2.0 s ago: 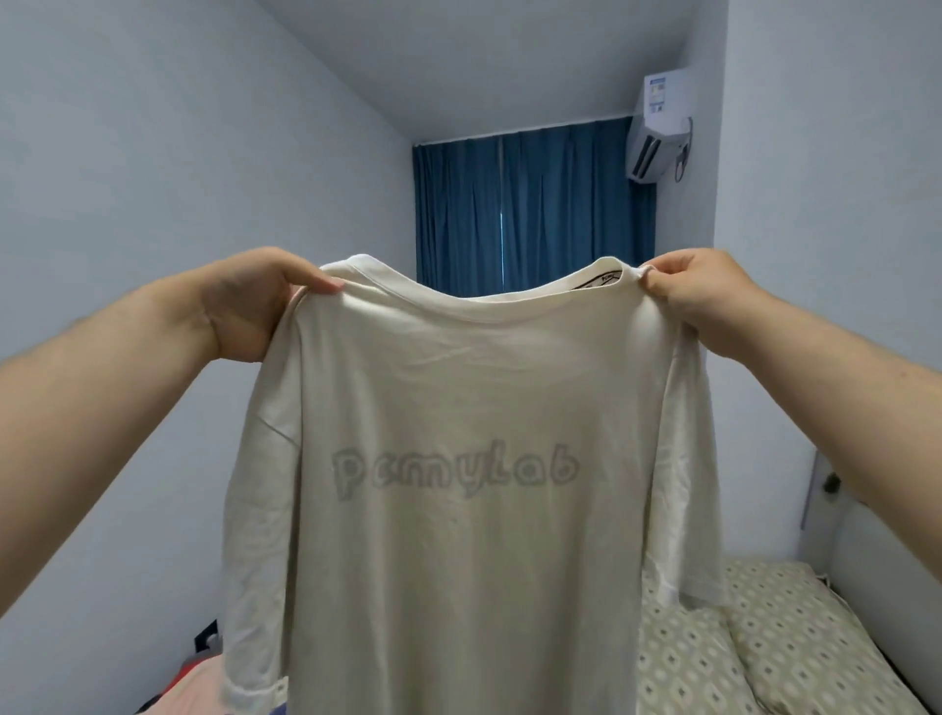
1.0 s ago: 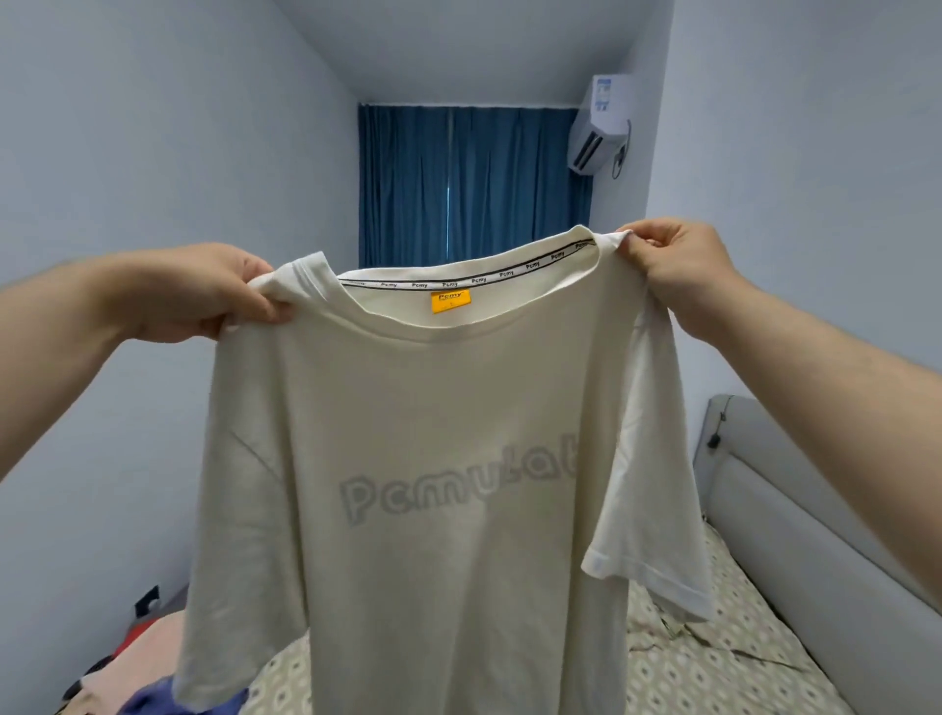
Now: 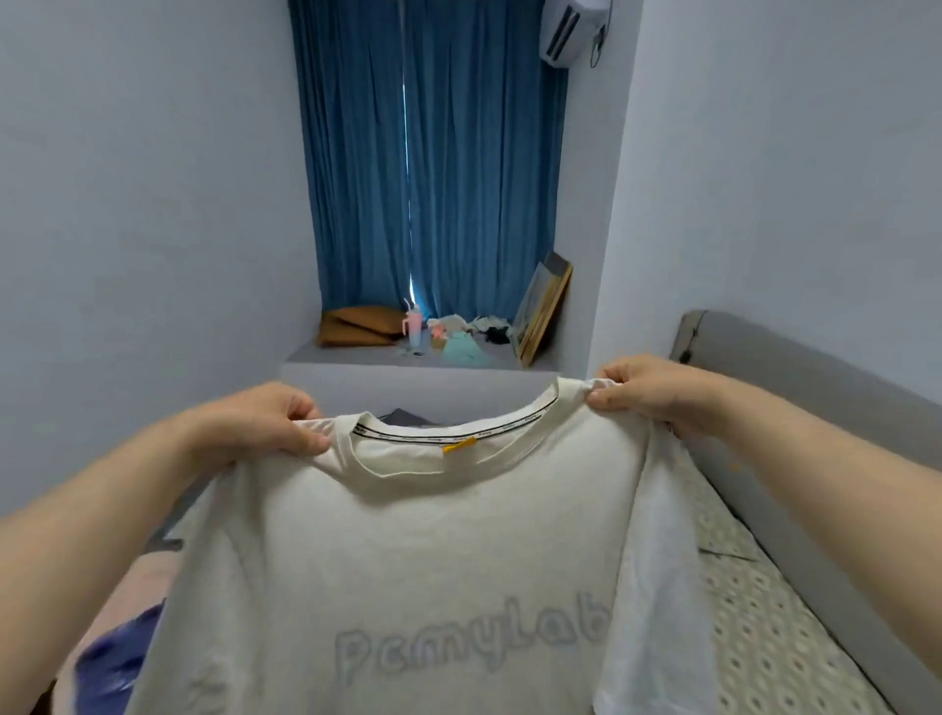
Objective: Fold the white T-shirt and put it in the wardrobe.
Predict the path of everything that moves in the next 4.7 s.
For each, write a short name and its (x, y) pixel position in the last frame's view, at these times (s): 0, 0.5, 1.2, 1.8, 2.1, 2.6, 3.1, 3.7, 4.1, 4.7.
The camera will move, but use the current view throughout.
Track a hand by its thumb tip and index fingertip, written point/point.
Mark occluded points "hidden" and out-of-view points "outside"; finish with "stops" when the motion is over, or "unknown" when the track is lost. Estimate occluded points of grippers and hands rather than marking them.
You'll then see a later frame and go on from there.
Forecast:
white T-shirt: (449, 582) (497, 655) (476, 694) (475, 668) (473, 664) (466, 660) (484, 654) (499, 653) (490, 669) (465, 714)
left hand: (327, 450)/(307, 453) (420, 589)/(421, 597) (415, 626)/(415, 635) (416, 584)/(415, 595) (418, 581)/(414, 593) (533, 633)/(525, 606) (545, 652)/(527, 614) (590, 658)/(571, 614) (555, 657)/(542, 619) (386, 672)/(367, 678)
right hand: (588, 404)/(598, 409) (564, 562)/(569, 567) (523, 613)/(525, 629) (520, 574)/(525, 582) (533, 640)/(538, 606) (572, 678)/(570, 675) (643, 621)/(631, 637) (625, 656)/(622, 654) (601, 636)/(595, 618) (475, 692)/(472, 672)

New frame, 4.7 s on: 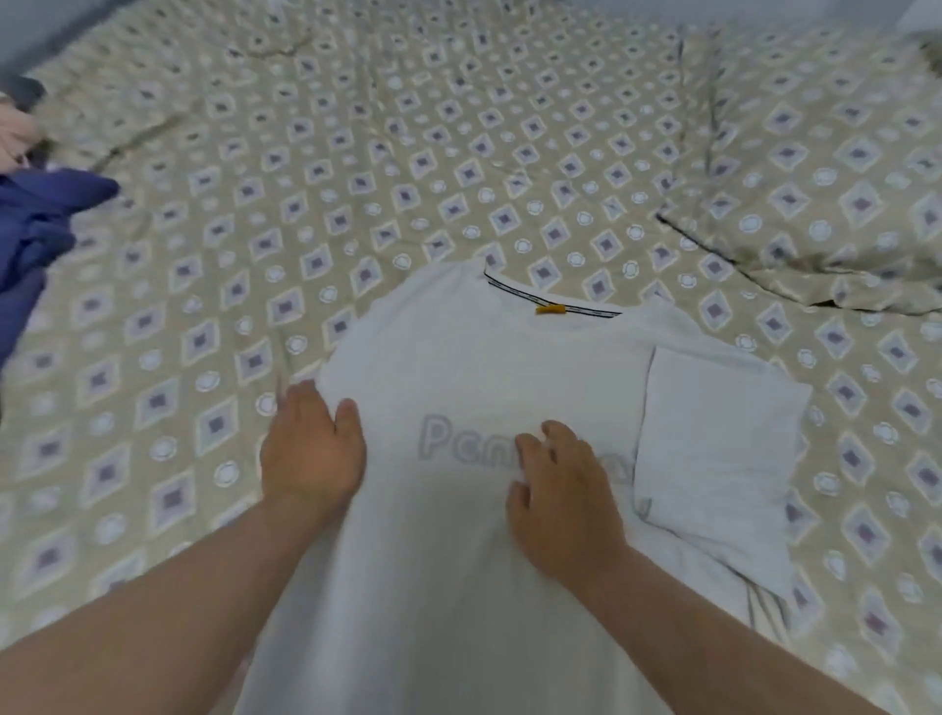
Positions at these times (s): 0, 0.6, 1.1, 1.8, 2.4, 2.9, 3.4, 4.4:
white T-shirt: (493, 509) (505, 469) (477, 440) (454, 428) (454, 433) (487, 447) (495, 444) (511, 499)
left hand: (345, 401)/(315, 394) (339, 375)/(391, 376) (325, 357)/(329, 356) (233, 399)/(256, 396) (273, 407)/(303, 401) (158, 439)/(156, 448) (200, 288)/(202, 287) (255, 362)/(263, 319)
right hand: (523, 490)/(525, 448) (408, 465)/(447, 420) (409, 468)/(450, 424) (412, 469)/(451, 428) (414, 468)/(453, 427) (414, 469)/(453, 426) (413, 468)/(452, 426) (415, 455)/(440, 412)

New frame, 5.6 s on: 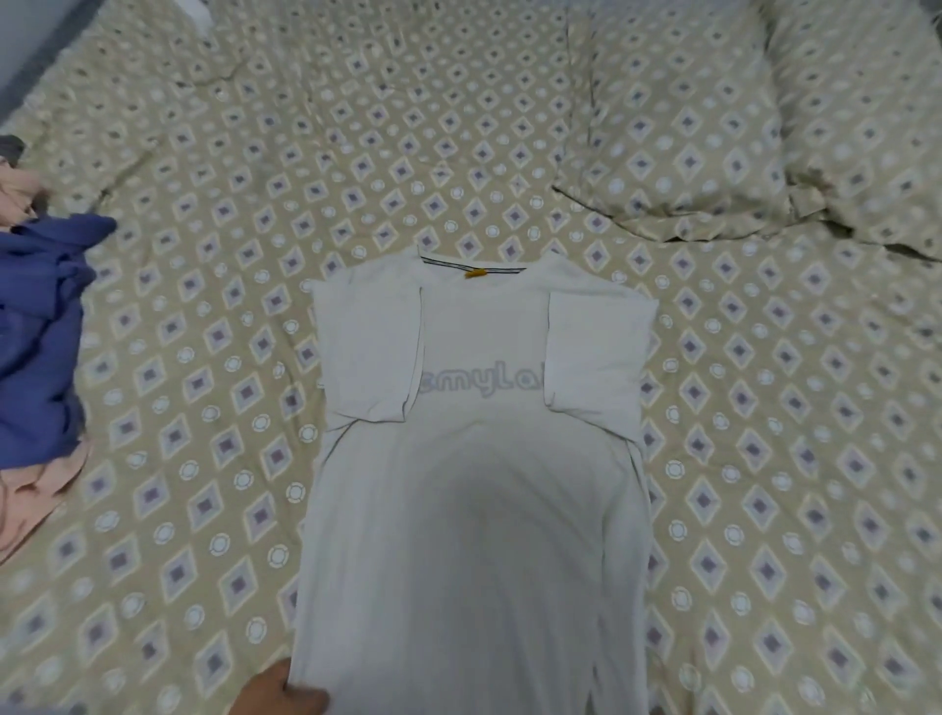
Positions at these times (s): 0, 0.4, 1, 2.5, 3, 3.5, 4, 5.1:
white T-shirt: (478, 494) (481, 462) (484, 382) (486, 384) (492, 411) (511, 469) (502, 465) (444, 443)
right hand: outside (641, 604)/(634, 598) (662, 325)/(661, 325) (658, 463)/(654, 462) (795, 456)/(786, 429) (761, 350)/(748, 342) (667, 457)/(694, 449) (526, 510)/(497, 469)

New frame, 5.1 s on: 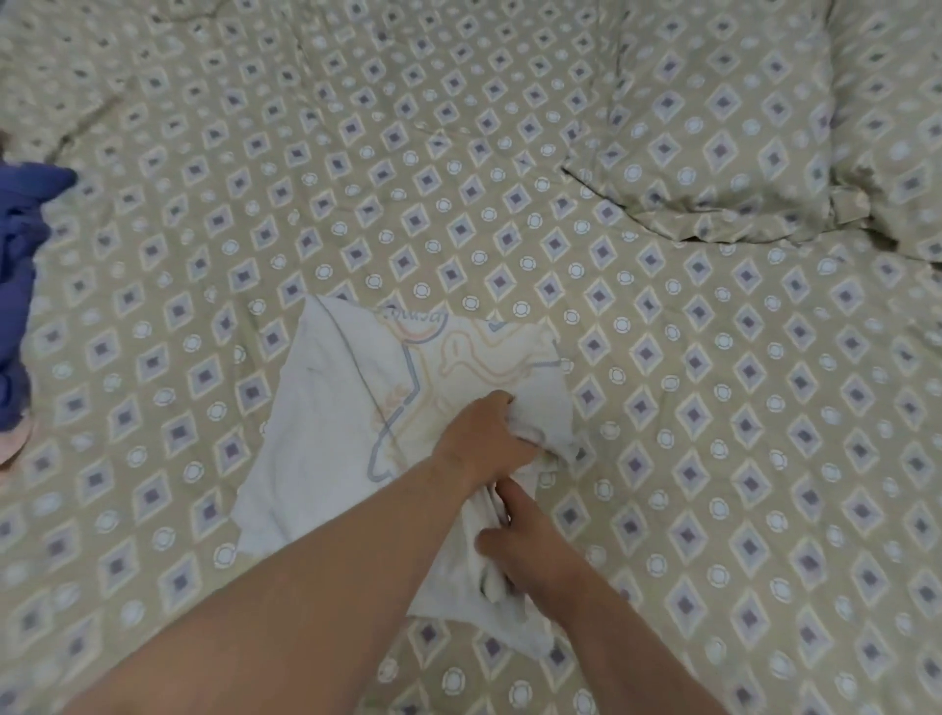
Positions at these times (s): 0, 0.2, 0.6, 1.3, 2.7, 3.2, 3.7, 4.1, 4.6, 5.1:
white T-shirt: (405, 457) (371, 464) (356, 448) (362, 448) (363, 448) (380, 572) (392, 490) (384, 490) (382, 492) (49, 308)
left hand: (537, 442)/(516, 419) (407, 415)/(408, 424) (275, 357)/(275, 373) (275, 310)/(273, 321) (282, 505)/(277, 507) (270, 686)/(283, 665) (313, 455)/(319, 451) (288, 467)/(282, 473) (316, 466)/(318, 471) outside
right hand: (485, 544)/(460, 491) (410, 551)/(384, 493) (269, 521)/(280, 482) (437, 480)/(434, 476) (429, 542)/(441, 546) (477, 697)/(468, 685) (486, 467)/(488, 457) (476, 445)/(472, 461) (442, 456)/(453, 450) (242, 186)/(230, 171)

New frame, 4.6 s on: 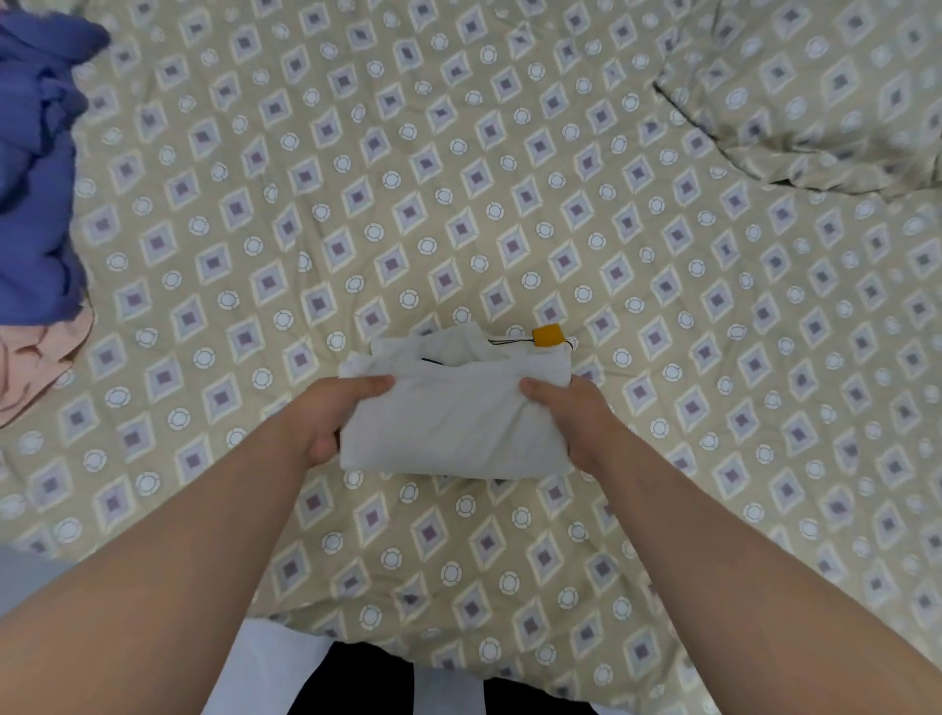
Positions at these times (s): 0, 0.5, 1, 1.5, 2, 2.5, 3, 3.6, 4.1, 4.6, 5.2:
white T-shirt: (456, 413) (140, 106) hidden hidden hidden hidden hidden hidden hidden hidden hidden
left hand: (395, 382)/(389, 387) outside/(14, 95) unknown
right hand: (519, 383)/(525, 378) (491, 47)/(468, 27) unknown

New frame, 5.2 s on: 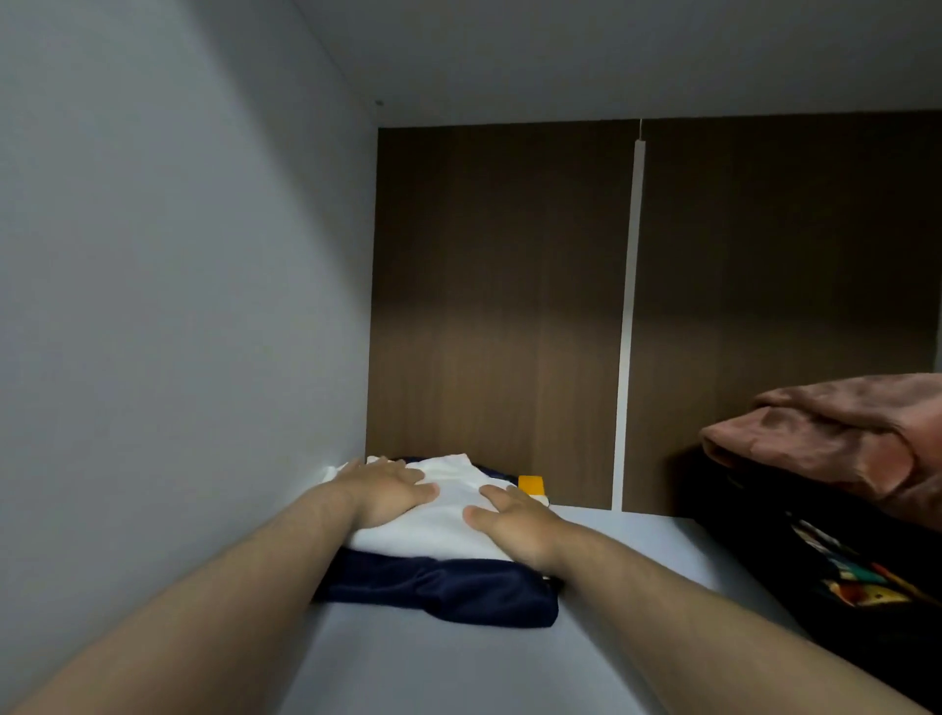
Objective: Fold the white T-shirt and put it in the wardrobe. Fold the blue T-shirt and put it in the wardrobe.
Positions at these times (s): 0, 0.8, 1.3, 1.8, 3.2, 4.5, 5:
white T-shirt: (442, 513) (439, 512) (405, 586) (405, 586) hidden hidden hidden
left hand: (433, 484)/(424, 482) (395, 467)/(390, 476) (406, 594)/(380, 640) unknown
right hand: (462, 504)/(477, 486) (534, 559)/(544, 545) outside unknown

